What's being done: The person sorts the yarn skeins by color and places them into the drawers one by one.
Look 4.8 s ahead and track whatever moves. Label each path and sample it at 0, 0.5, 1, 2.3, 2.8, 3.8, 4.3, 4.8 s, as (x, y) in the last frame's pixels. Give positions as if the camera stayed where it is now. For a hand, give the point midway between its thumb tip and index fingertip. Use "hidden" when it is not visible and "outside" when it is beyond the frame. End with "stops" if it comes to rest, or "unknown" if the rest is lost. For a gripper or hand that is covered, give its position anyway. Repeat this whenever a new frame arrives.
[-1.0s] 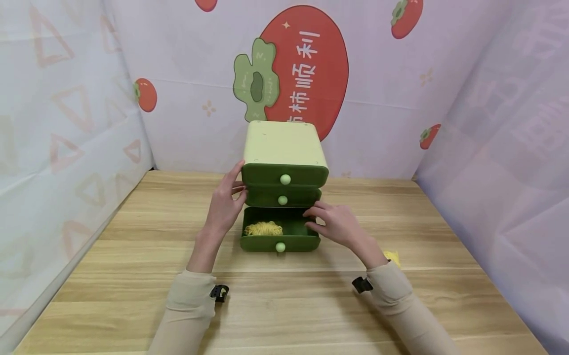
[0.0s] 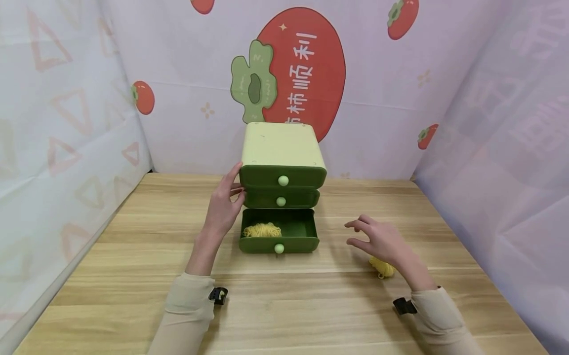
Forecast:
yellow yarn skein: (382, 266) (382, 266) (385, 264) (361, 249) (348, 236) (307, 224) (298, 231) (300, 231)
right hand: (348, 237) (369, 247) (382, 257) (364, 249) (351, 236) (312, 225) (304, 226) (306, 225)

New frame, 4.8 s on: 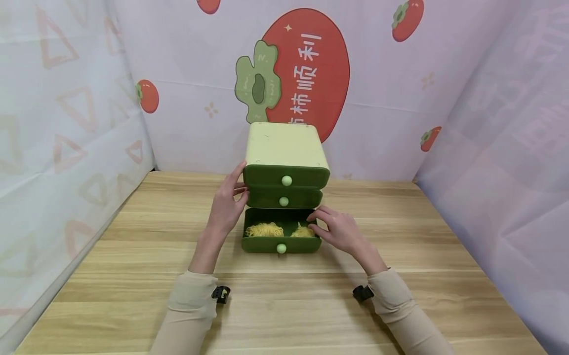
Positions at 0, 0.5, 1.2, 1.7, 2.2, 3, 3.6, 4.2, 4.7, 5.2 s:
dark green drawer with round knob: (282, 235) (282, 235) (282, 235) (281, 235) (282, 233) (282, 223) (282, 217) stops
right hand: (309, 225) (301, 234) (283, 251) (282, 253) (283, 247) (281, 229) (280, 221) stops

